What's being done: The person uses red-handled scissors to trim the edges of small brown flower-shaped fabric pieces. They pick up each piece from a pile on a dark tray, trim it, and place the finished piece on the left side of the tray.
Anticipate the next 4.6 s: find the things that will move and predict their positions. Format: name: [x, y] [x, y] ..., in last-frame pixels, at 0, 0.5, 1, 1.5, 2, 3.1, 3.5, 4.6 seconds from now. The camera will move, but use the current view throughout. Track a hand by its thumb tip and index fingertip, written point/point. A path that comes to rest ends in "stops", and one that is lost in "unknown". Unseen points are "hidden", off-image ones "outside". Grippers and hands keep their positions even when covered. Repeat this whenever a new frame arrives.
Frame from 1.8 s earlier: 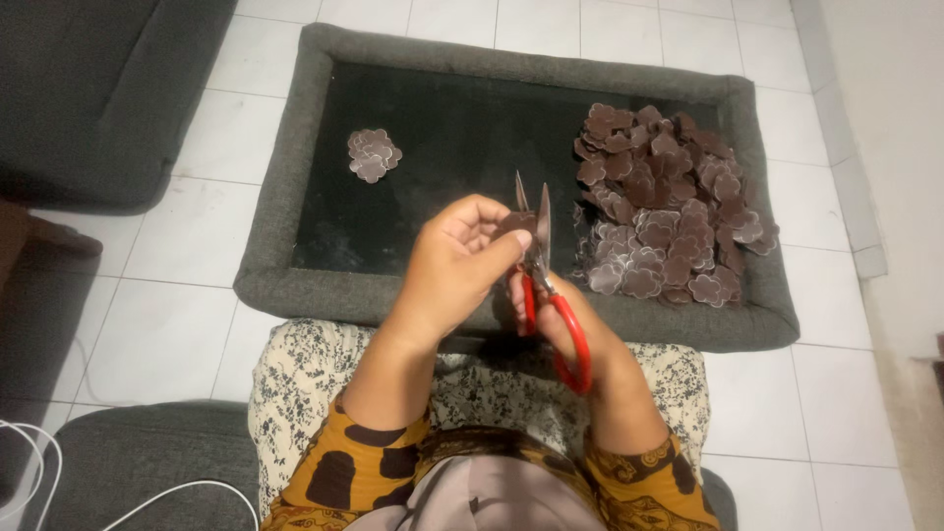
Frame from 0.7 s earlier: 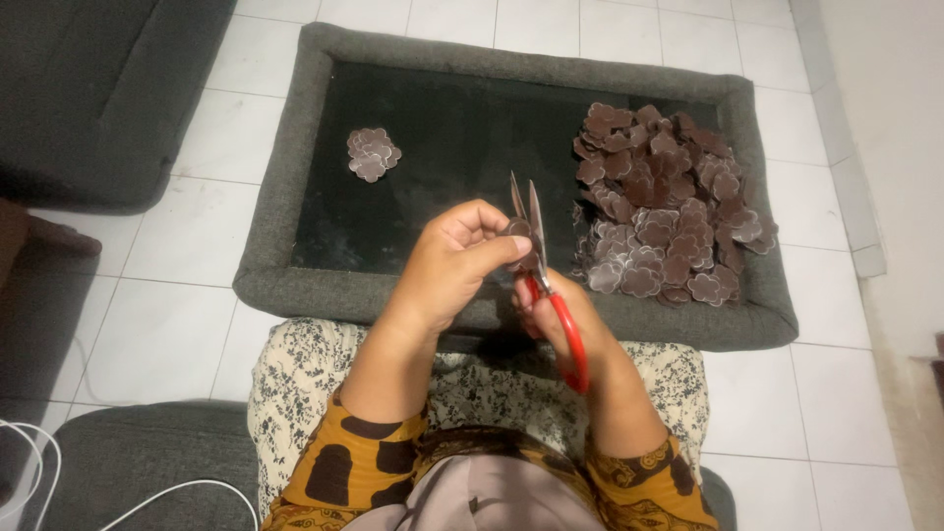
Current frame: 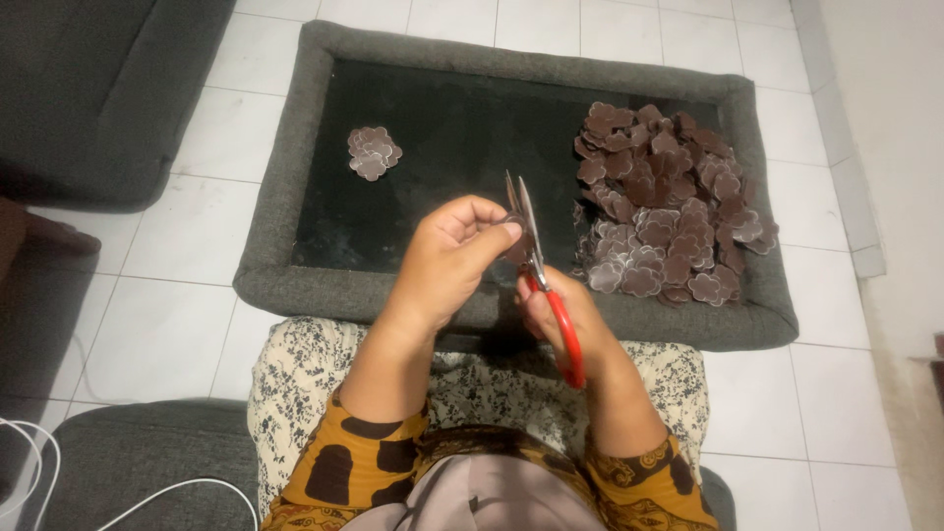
brown fabric flower piece: [515, 239] [503, 225] [505, 219] [508, 223] [511, 223] [494, 219] stops
left hand: [511, 229]/[513, 225] [507, 220]/[511, 209] [507, 214]/[509, 206] [510, 219]/[510, 212] [514, 219]/[513, 213] [500, 221]/[500, 209] [502, 221]/[486, 197] [499, 220]/[483, 200]
right hand: [533, 297]/[529, 307] [524, 291]/[512, 291] [531, 294]/[499, 292] [528, 296]/[505, 296] [525, 282]/[506, 296] [520, 291]/[515, 304] stops

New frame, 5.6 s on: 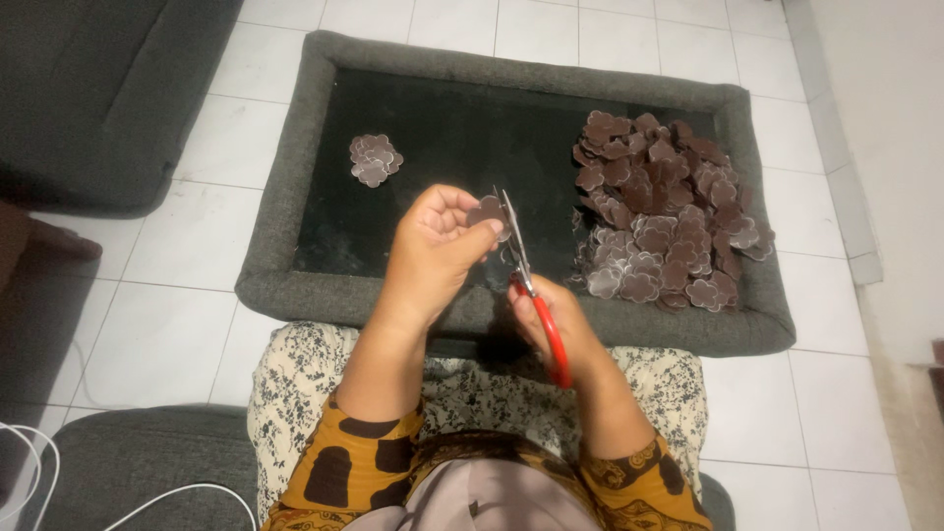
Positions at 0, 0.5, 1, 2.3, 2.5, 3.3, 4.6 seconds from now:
brown fabric flower piece: [490, 218] [487, 218] [492, 222] [502, 226] [504, 226] [516, 230] [507, 233]
left hand: [496, 224]/[482, 207] [494, 224]/[480, 207] [498, 226]/[484, 209] [508, 230]/[497, 221] [511, 231]/[500, 218] [521, 232]/[513, 233] [512, 224]/[513, 227]

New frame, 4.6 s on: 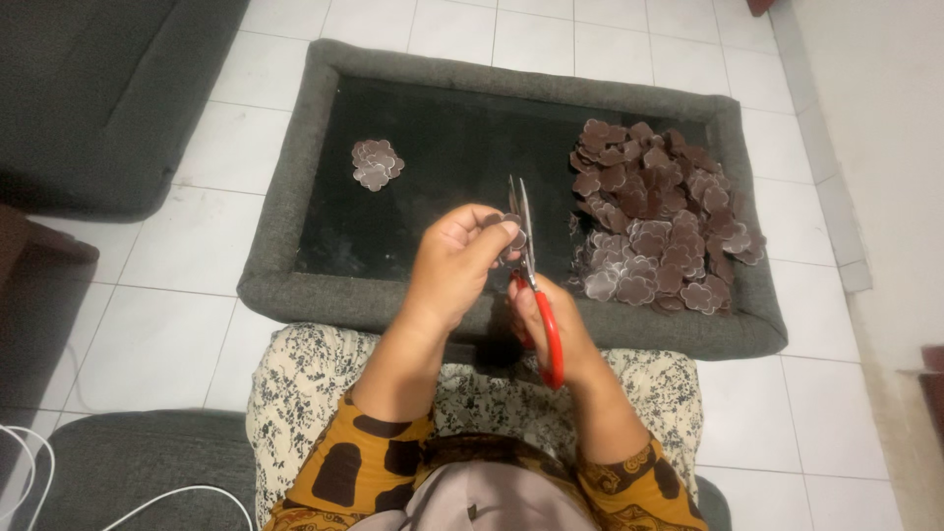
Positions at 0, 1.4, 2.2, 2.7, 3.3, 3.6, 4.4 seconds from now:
red-handled scissors: [531, 277] [546, 269] [533, 286] [534, 290] [537, 284] [570, 276] [592, 269]
brown fabric flower piece: [506, 236] [492, 221] [503, 217] [507, 221] [511, 222] [433, 184] [379, 167]
left hand: [511, 227]/[512, 230] [490, 228]/[506, 200] [505, 234]/[507, 221] [510, 238]/[504, 217] [517, 242]/[505, 217] [425, 184]/[428, 178] [458, 196]/[410, 148]
right hand: [523, 291]/[513, 311] [536, 276]/[523, 295] [537, 317]/[508, 314] [537, 320]/[504, 313] [545, 314]/[509, 313] [562, 284]/[539, 289] [603, 282]/[563, 286]

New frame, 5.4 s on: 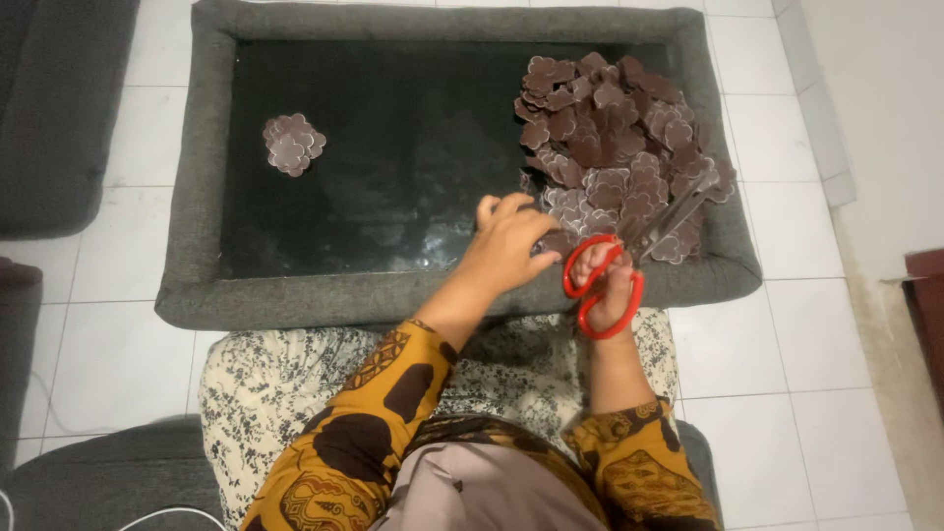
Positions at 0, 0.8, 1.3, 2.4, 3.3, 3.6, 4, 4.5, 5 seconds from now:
red-handled scissors: [631, 254] [642, 263] [619, 152] [604, 188] [490, 251] stops
brown fabric flower piece: [555, 240] [556, 237] [521, 158] [486, 206] [448, 180] stops
left hand: [556, 259]/[555, 228] [555, 230]/[549, 223] [509, 146]/[507, 125] [474, 204]/[483, 191] [445, 189]/[439, 189] [446, 194]/[436, 194] stops
right hand: [633, 269]/[597, 264] [623, 247]/[605, 253] [540, 171]/[564, 167] [513, 211]/[541, 207] [460, 284]/[458, 271] [466, 290]/[454, 275] [475, 288]/[454, 274] [472, 282]/[456, 280] [480, 276]/[463, 283]

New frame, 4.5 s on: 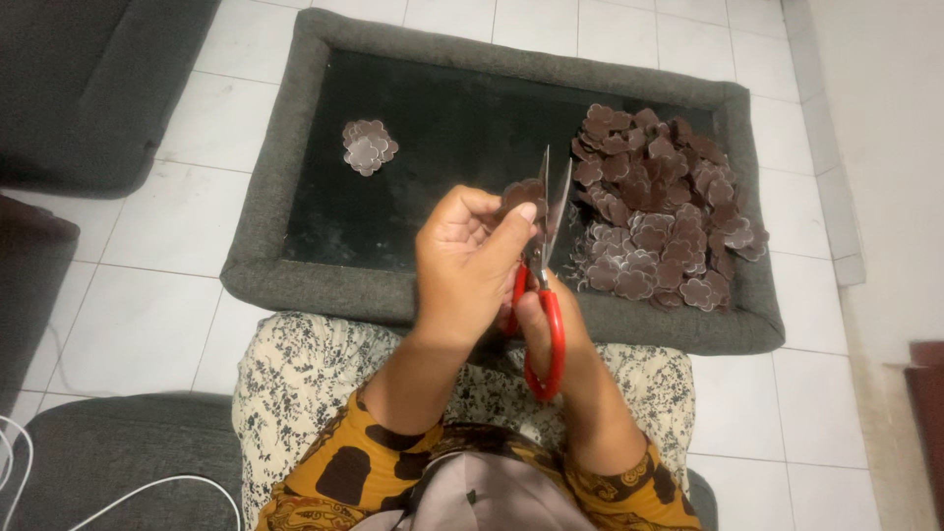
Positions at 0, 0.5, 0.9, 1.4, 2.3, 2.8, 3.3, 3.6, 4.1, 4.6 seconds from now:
left hand: [526, 212]/[512, 211] [522, 209]/[509, 213] [520, 206]/[506, 202] [510, 202]/[508, 187] [523, 211]/[517, 189] [523, 214]/[513, 187] [529, 219]/[524, 195] stops
right hand: [526, 294]/[504, 292] [532, 290]/[507, 296] [537, 286]/[513, 298] [533, 299]/[503, 293] [533, 304]/[507, 297] [541, 313]/[514, 304] [542, 324]/[511, 296] [540, 319]/[515, 302] stops

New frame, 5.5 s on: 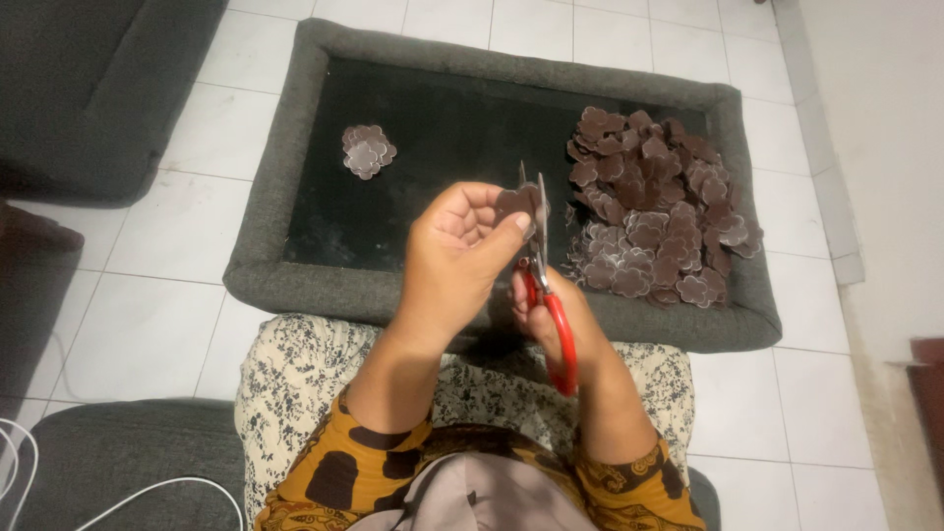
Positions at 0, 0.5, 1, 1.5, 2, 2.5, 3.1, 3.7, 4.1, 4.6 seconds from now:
brown fabric flower piece: [521, 208] [526, 220] [521, 220] [523, 222] [523, 221] [522, 229] [526, 235] [525, 231] [516, 232] [505, 215]
left hand: [521, 219]/[517, 201] [526, 229]/[522, 225] [523, 229]/[525, 225] [530, 232]/[527, 226] [528, 230]/[527, 225] [521, 232]/[525, 230] [529, 239]/[528, 236] [531, 232]/[528, 232] [519, 231]/[518, 227] [508, 214]/[514, 213]
right hand: [536, 312]/[516, 301] [557, 321]/[514, 305] [552, 318]/[513, 301] [552, 330]/[513, 299] [545, 321]/[516, 298] [553, 320]/[505, 288] [555, 315]/[511, 276] [543, 301]/[518, 295] [542, 303]/[525, 306] [535, 305]/[512, 296]

